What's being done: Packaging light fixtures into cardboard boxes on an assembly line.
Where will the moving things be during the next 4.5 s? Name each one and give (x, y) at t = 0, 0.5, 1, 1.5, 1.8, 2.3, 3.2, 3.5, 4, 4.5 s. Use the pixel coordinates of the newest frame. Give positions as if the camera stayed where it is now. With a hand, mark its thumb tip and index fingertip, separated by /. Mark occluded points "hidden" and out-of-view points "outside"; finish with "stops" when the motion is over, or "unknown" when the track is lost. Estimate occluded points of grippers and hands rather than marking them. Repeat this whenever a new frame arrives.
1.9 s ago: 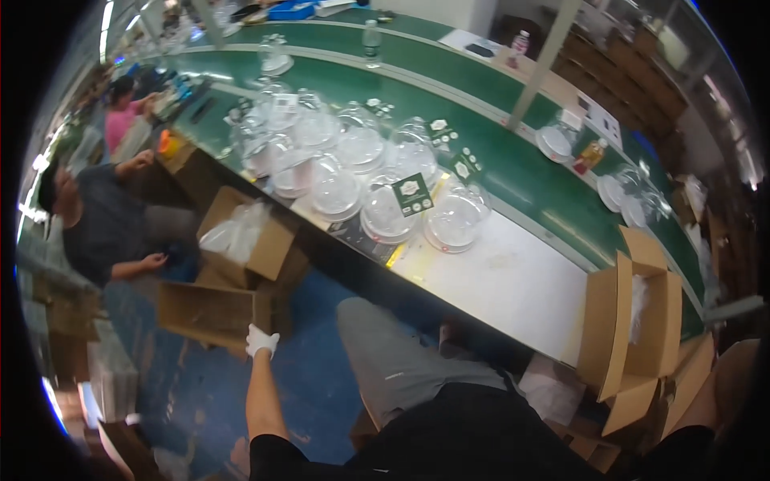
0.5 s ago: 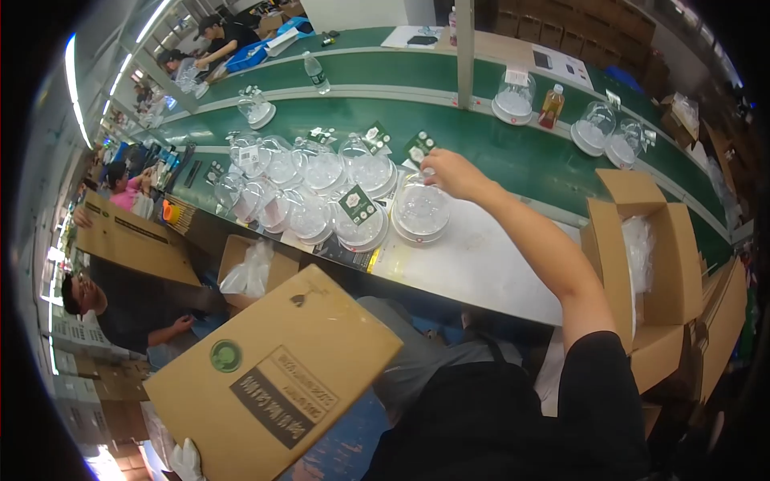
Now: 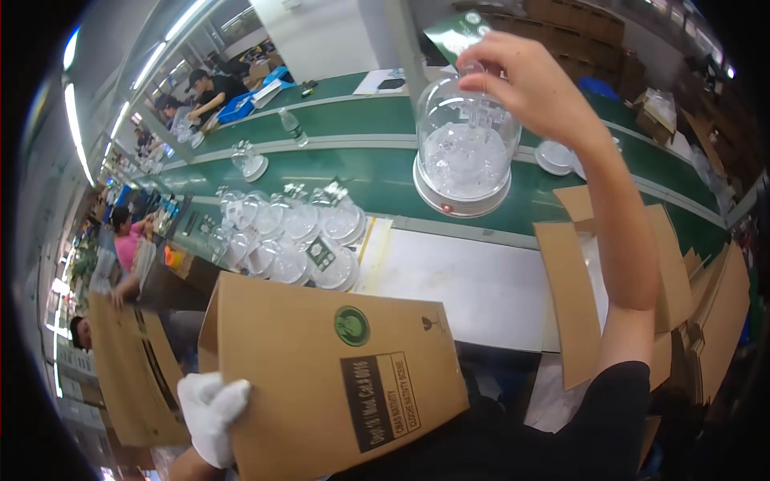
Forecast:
long cardboard box: (331, 373) (367, 301) (394, 334) (380, 334) (380, 344) stops
clear dome light with tag: (466, 144) (603, 133) (354, 257) (333, 355) (350, 343) (330, 335) (352, 331) (350, 341) (353, 339) (347, 341)
left hand: (243, 384)/(237, 404) (527, 285)/(499, 307) (334, 406)/(334, 401) (376, 434)/(371, 411) (309, 340)/(306, 329) (326, 356)/(324, 325) (339, 352)/(336, 348) (328, 375)/(328, 368) (341, 352)/(337, 345) (343, 334)/(339, 329)
right hand: (467, 80)/(466, 67) (560, 34)/(555, 22) (468, 76)/(467, 61) (379, 352)/(363, 328) (365, 340)/(362, 330) (343, 351)/(334, 342) (386, 320)/(383, 306) (389, 312)/(391, 308) (395, 329)/(391, 312) (420, 332)/(410, 315)

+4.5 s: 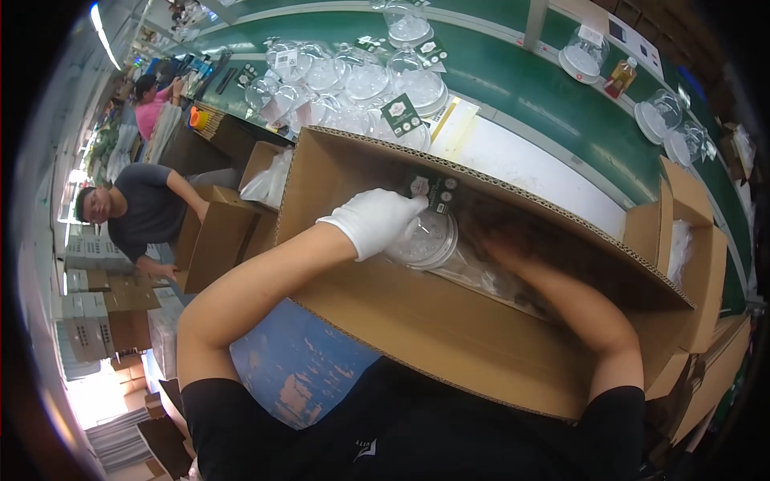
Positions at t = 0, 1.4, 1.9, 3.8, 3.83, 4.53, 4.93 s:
clear dome light with tag: (421, 234) (421, 226) (423, 215) (412, 240) stops
clear dome light with tag: (408, 24) (408, 24) (408, 24) (360, 89) (356, 100) (329, 169) (282, 207)
left hand: (410, 223)/(406, 215) (407, 241)/(404, 222) (425, 235)/(428, 224) (234, 225)/(284, 138) (232, 238)/(279, 146) (233, 309)/(202, 166) (223, 234)/(179, 144)
right hand: (477, 238)/(471, 215) (466, 267)/(468, 253) (478, 274)/(445, 257) unknown

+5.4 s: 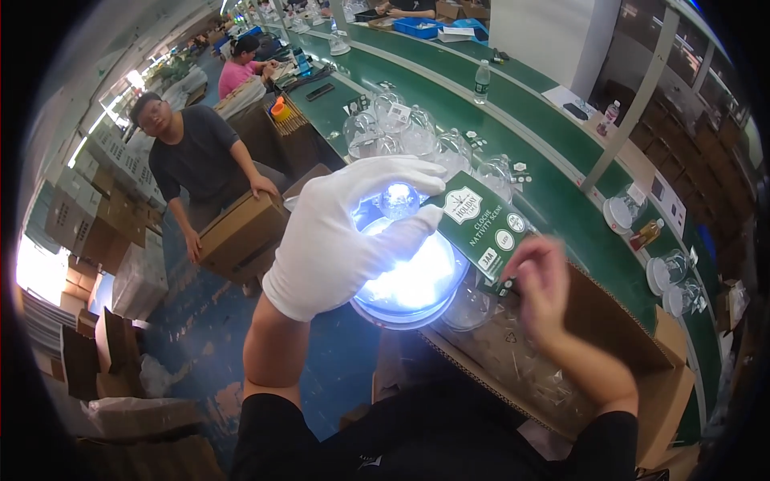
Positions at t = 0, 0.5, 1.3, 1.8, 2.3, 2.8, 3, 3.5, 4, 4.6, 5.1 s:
clear dome light with tag: (405, 253) (499, 259) (531, 256) (516, 259) (508, 272) (510, 275) (521, 260) (455, 278) (515, 273) (565, 346) (529, 351)
left hand: (436, 219)/(438, 186) (578, 251)/(579, 212) (574, 311)/(581, 283) (541, 305)/(548, 250) (503, 155)/(541, 189) (568, 240)/(573, 211) (456, 178)/(476, 160) (424, 207)/(433, 180) (424, 186)/(419, 217) (613, 302)/(603, 295) (568, 349)/(562, 339)
right hand: (518, 263)/(516, 246) (522, 266)/(482, 255) (567, 283)/(545, 272) (570, 271)/(533, 265) (560, 279)/(521, 280) (583, 276)/(549, 270) (602, 276)/(572, 266) (499, 420)/(501, 379) (535, 409)/(614, 335) (611, 347)/(580, 346) (542, 368)/(533, 337)

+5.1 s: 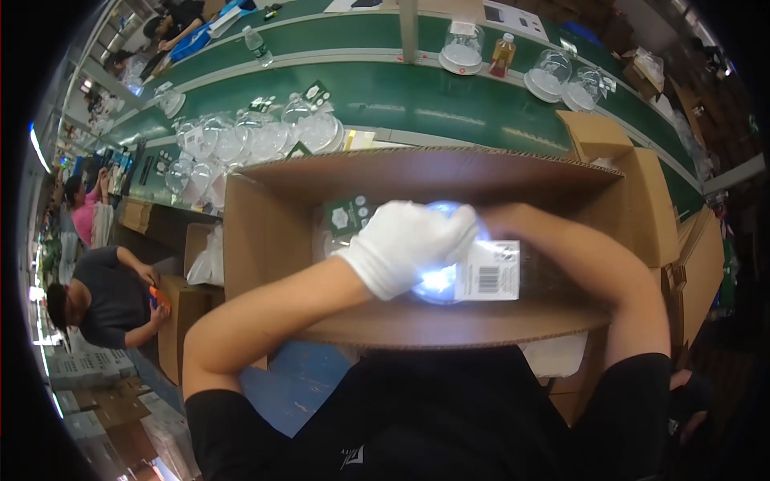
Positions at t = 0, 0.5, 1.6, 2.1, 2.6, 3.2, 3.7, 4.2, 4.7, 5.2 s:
long cardboard box: (421, 250) (421, 250) (421, 250) (421, 250) (421, 250) (421, 250) (431, 234) (416, 233) (417, 232) (415, 206)
clear dome light with tag: (445, 253) (427, 269) (430, 266) (434, 248) (429, 254) (432, 249) (447, 235) (415, 224) stops
clear dome light with tag: (298, 153) (298, 153) (298, 153) (298, 153) (298, 153) (298, 153) (298, 153) (306, 166) (293, 147) outside
left hand: (466, 237)/(448, 232) (441, 284)/(430, 276) (448, 280)/(443, 274) (447, 248)/(441, 240) (442, 274)/(439, 266) (442, 251)/(438, 246) (436, 250)/(449, 238) (285, 173)/(289, 148) (276, 138)/(274, 130) outside
right hand: (476, 255)/(448, 230) (464, 225)/(461, 216) (466, 236)/(470, 229) (508, 297)/(515, 285) (532, 277)/(530, 270) (606, 193)/(606, 156) (586, 172)/(587, 163) (584, 175)/(586, 165) (575, 157)/(578, 148) (545, 129)/(556, 128)

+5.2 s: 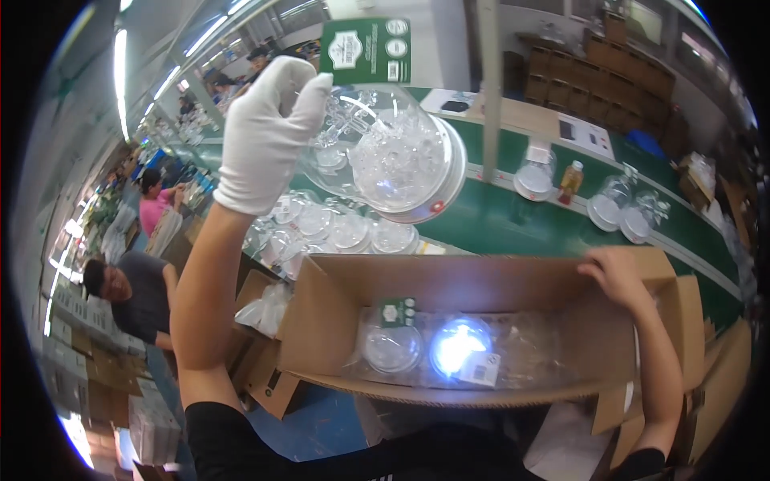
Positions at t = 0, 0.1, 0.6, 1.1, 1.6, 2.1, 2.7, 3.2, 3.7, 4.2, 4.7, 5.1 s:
clear dome light with tag: (385, 154) (443, 169) (552, 322) (530, 329) (528, 341) stops
clear plastic bag: hidden hidden hidden hidden hidden hidden (645, 334) (645, 345) (681, 333) (704, 368) (488, 298) (443, 327)
left hand: (328, 82)/(323, 94) (388, 70)/(383, 85) (564, 277)/(556, 276) (557, 333)/(547, 328) (548, 342)/(543, 339) (542, 337)/(540, 333) (520, 353)/(523, 329) (483, 345)/(484, 328) (494, 317)/(496, 301) unknown
right hand: (581, 269)/(592, 267) (573, 260)/(581, 255) (650, 231)/(644, 211) (614, 258)/(606, 251) (601, 275)/(593, 265) (599, 269)/(592, 257) (629, 348)/(644, 340) (649, 347)/(651, 347) (711, 322)/(714, 318) unknown

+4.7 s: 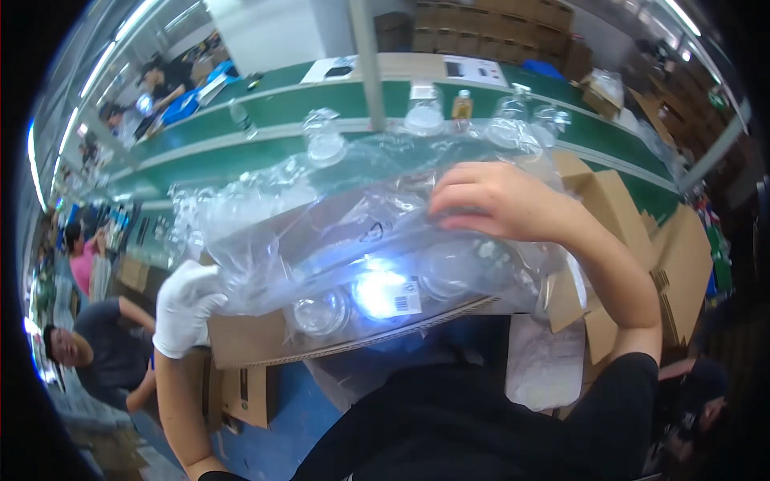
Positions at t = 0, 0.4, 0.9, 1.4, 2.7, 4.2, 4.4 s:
clear plastic bag: (373, 222) (360, 278) (365, 283) (361, 282) (346, 279) (321, 273) (326, 268)
left hand: (223, 301)/(215, 273) (233, 335)/(235, 285) (298, 303)/(298, 253) (345, 319)/(343, 281) (332, 249)/(332, 247) (305, 229)/(308, 222) (307, 233)/(310, 227)
right hand: (451, 244)/(434, 221) (457, 282)/(423, 245) (461, 279)/(434, 238) (447, 274)/(440, 251) (415, 286)/(409, 275) (406, 272)/(376, 250) (406, 258)/(394, 248)

